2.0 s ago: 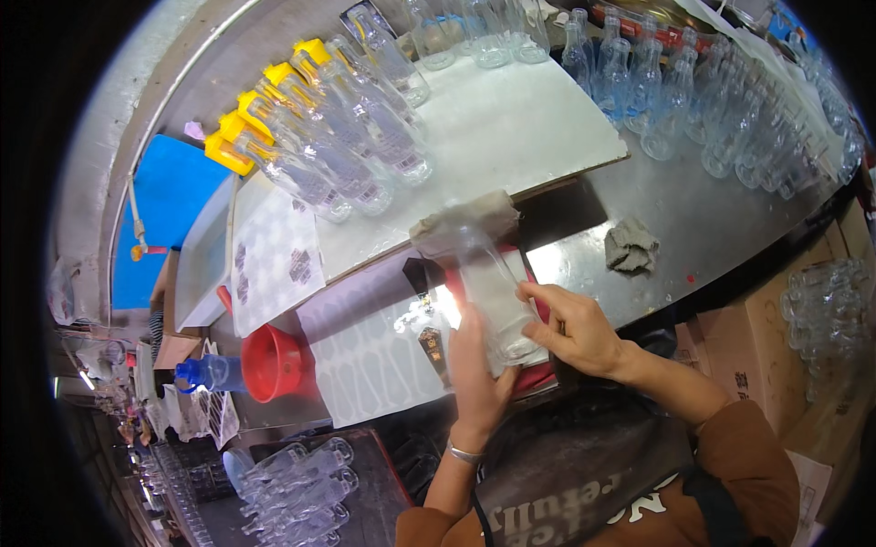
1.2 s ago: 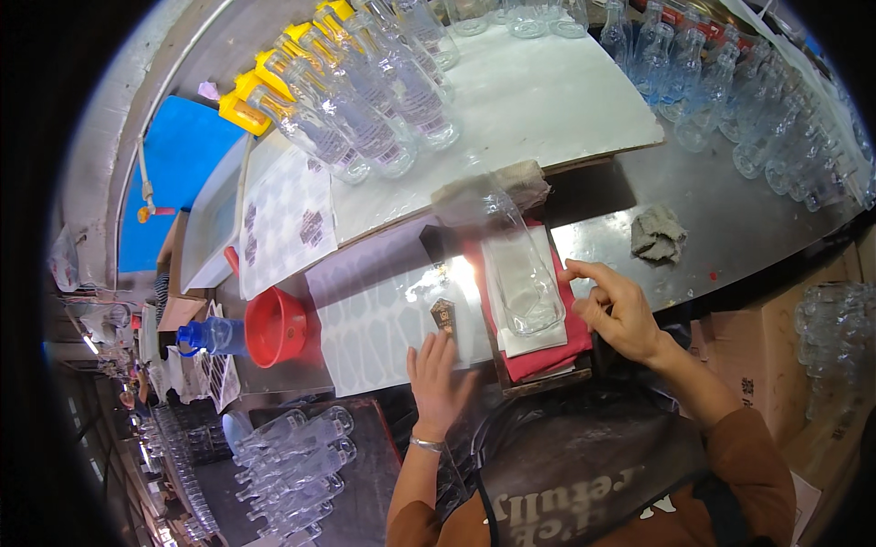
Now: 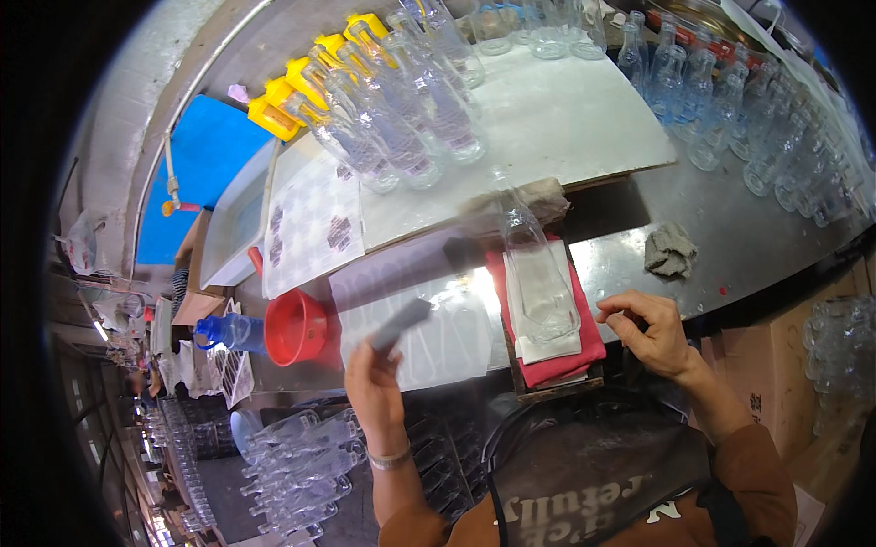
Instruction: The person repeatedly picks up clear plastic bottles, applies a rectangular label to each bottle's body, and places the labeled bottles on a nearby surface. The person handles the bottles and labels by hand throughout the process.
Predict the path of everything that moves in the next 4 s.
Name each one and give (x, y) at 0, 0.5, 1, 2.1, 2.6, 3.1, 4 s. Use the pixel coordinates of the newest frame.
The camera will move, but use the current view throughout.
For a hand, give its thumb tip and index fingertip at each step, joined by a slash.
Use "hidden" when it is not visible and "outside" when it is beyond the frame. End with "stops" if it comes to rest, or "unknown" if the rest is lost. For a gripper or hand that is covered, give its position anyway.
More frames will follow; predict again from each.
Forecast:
black tie-shaped label: (401, 323) (431, 307) (488, 297) (550, 301) (544, 295) (544, 299) (540, 292)
left hand: (359, 346)/(372, 334) (429, 319)/(428, 308) (421, 332)/(484, 285) (548, 299)/(514, 246) (527, 292)/(516, 236) (523, 254)/(501, 238) (517, 256)/(503, 236)
right hand: (610, 319)/(604, 307) (609, 318)/(603, 305) (509, 304)/(504, 283) (553, 284)/(549, 269) (544, 291)/(549, 276) (543, 287)/(544, 258) (546, 303)/(545, 254)

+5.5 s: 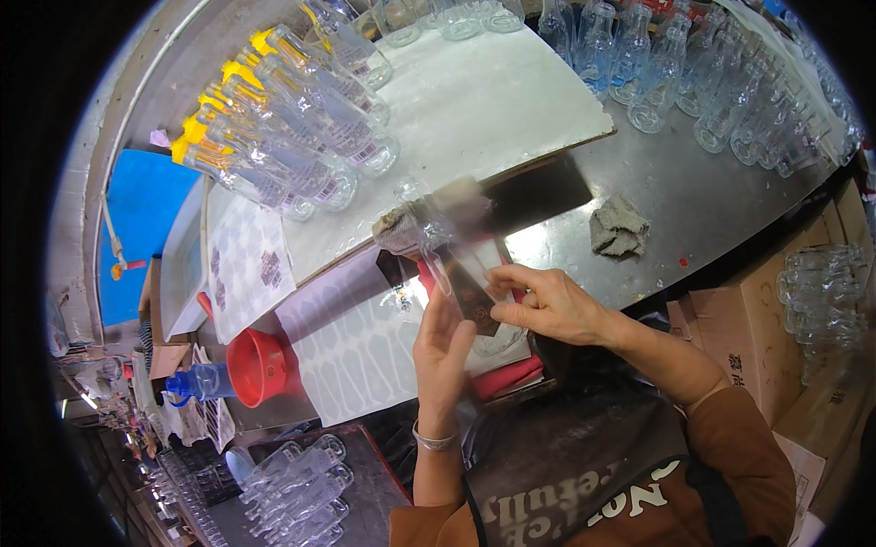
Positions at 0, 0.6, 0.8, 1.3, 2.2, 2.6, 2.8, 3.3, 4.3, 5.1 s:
black scraper card: (550, 353) (547, 315) (546, 305) (517, 288) (537, 247) (444, 186) (430, 211) (481, 197) (527, 302) (513, 222)
left hand: (469, 325)/(444, 281) (461, 317)/(432, 274) (448, 297)/(413, 260) (457, 272)/(433, 250) (436, 257)/(435, 247) (444, 253)/(440, 244) (444, 253)/(439, 243) (432, 229)/(441, 250) (411, 245)/(455, 237) (481, 326)/(408, 269)
right hand: (496, 313)/(492, 277) (500, 293)/(491, 275) (489, 257)/(482, 249) (441, 245)/(473, 258) (539, 211)/(527, 209) (444, 199)/(420, 184) (432, 206)/(409, 194) (488, 177)/(465, 167) (488, 260)/(444, 229) (513, 209)/(500, 199)

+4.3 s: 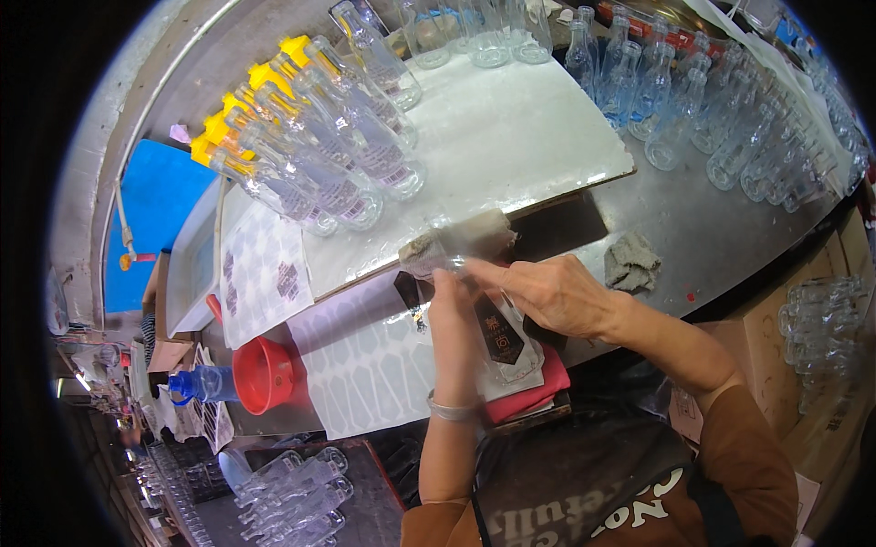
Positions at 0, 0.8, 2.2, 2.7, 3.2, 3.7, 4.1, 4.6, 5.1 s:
black scraper card: (545, 332) (535, 254) (489, 254) (536, 346) (461, 262) (490, 312) (584, 341) hidden hidden
left hand: (434, 270)/(476, 264) (500, 352)/(429, 293) (516, 382)/(440, 329) (516, 380)/(444, 327) (519, 380)/(446, 328) (516, 380)/(440, 331) (528, 373)/(445, 315) (432, 339)/(363, 304) (317, 314)/(308, 300)
right hand: (509, 290)/(470, 258) (537, 242)/(523, 231) (507, 323)/(492, 307) (550, 361)/(538, 351) (481, 271)/(457, 245) (508, 332)/(497, 324) (553, 301)/(535, 320) (549, 345)/(547, 315) (546, 370)/(534, 317)

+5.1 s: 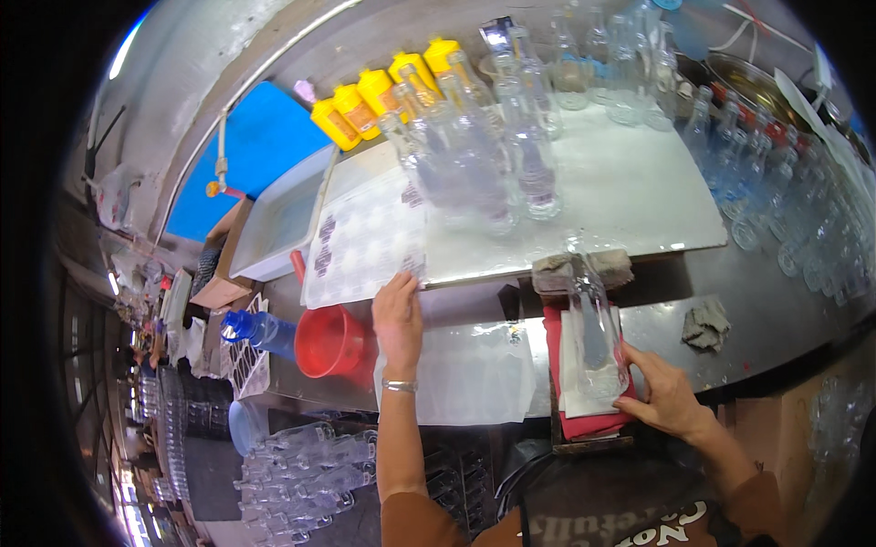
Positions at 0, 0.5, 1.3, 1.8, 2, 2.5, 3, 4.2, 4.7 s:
clear bottle: (594, 332) (585, 324) (587, 333) (583, 335) (585, 334) (585, 337) (588, 336) (584, 329) (568, 330)
transparent barcode label: (411, 268) (587, 334) (595, 342) (590, 340) (593, 343) (594, 346) (595, 341) (588, 336) (568, 340)
black scraper card: hidden hidden (646, 386) (639, 391) (649, 356) (625, 326) (616, 281) hidden (602, 381)
left hand: (417, 296)/(414, 281) (601, 391)/(596, 337) (579, 351)/(582, 310) (581, 355)/(583, 313) (581, 354)/(582, 312) (583, 354)/(582, 312) (586, 352)/(583, 312) (602, 394)/(532, 338) (578, 401)/(537, 338)
right hand: (621, 397)/(625, 347) (609, 393)/(619, 344) (618, 345)/(612, 316) (604, 349)/(601, 319) (640, 298)/(628, 304) (635, 319)/(626, 293) (635, 276)/(625, 250) (595, 364)/(594, 361) (623, 389)/(621, 378)

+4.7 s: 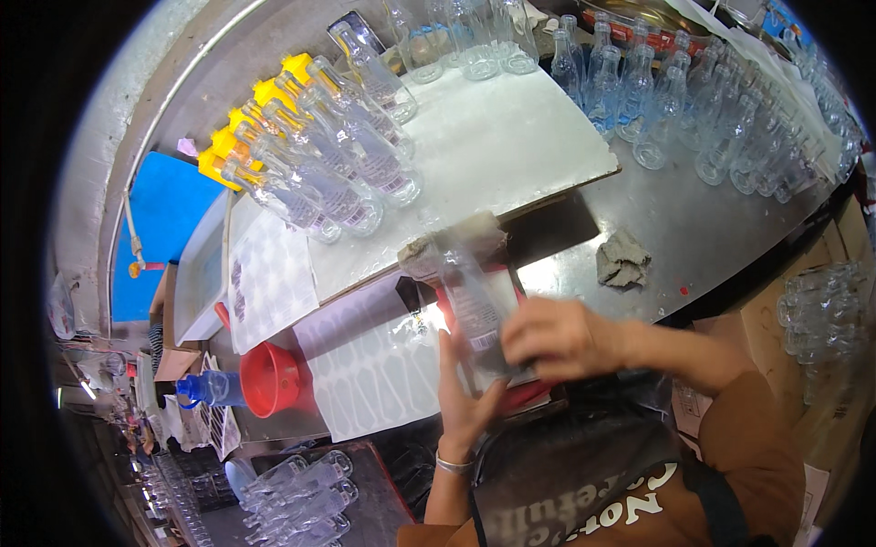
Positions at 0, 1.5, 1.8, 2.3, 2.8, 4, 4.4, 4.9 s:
clear bottle: (472, 308) (523, 317) (450, 107) (407, 89) stops
clear bottle: hidden hidden outside outside (467, 82) (486, 309) stops
black tie-shaped label: (409, 297) (409, 297) (409, 297) (409, 297) (409, 297) (409, 297) (421, 330) (427, 336)
transparent barcode label: (475, 319) (527, 336) (457, 129) (412, 102) stops
black scraper card: (504, 358) hidden (403, 26) (435, 36) (502, 84) hidden hidden hidden
left hand: (504, 377)/(436, 328) (531, 344)/(462, 288) (483, 336)/(431, 296) (459, 337)/(421, 300) (471, 341)/(430, 301) (439, 381)/(415, 358) (435, 358)/(412, 339) (269, 358)/(256, 360)
right hand: (532, 361)/(523, 351) (518, 297)/(506, 256) (406, 44)/(436, 35) outside (439, 38)/(450, 11) (570, 332)/(564, 312) (565, 326)/(557, 310) (579, 312)/(576, 304)

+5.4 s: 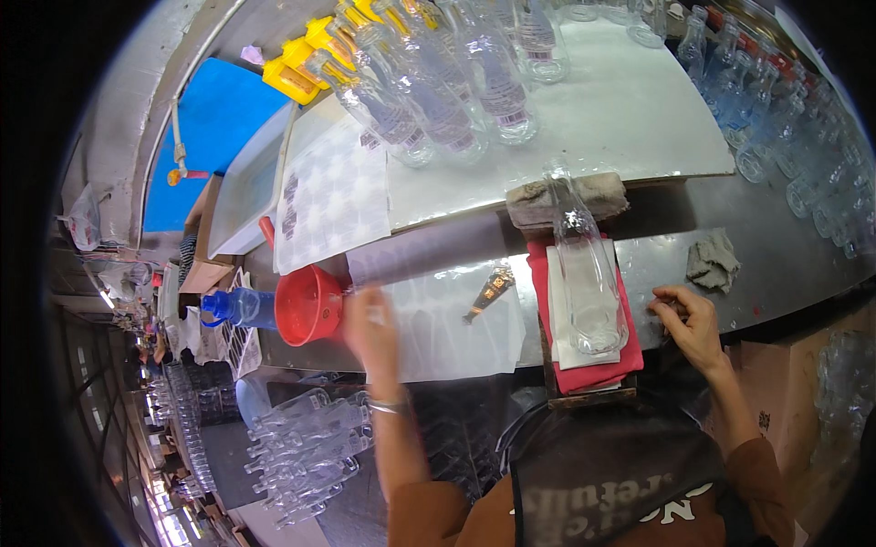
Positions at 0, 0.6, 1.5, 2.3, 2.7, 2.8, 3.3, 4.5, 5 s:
black tie-shaped label: (491, 291) (453, 308) (478, 296) (579, 307) (574, 306) (575, 305) (576, 303) (566, 294) (569, 295)
left hand: (384, 300)/(377, 291) (487, 335)/(462, 304) (479, 313)/(491, 303) (571, 306)/(568, 259) (574, 282)/(557, 232) (575, 283)/(559, 233) (569, 287)/(546, 232) (567, 323)/(543, 264) (564, 310)/(535, 253)
right hand: (657, 307)/(657, 295) (659, 319)/(657, 305) (609, 348)/(612, 300) (607, 322)/(601, 270) (586, 304)/(592, 261) (587, 305)/(593, 263) (592, 301)/(590, 259) (598, 319)/(597, 280) (605, 290)/(599, 265)

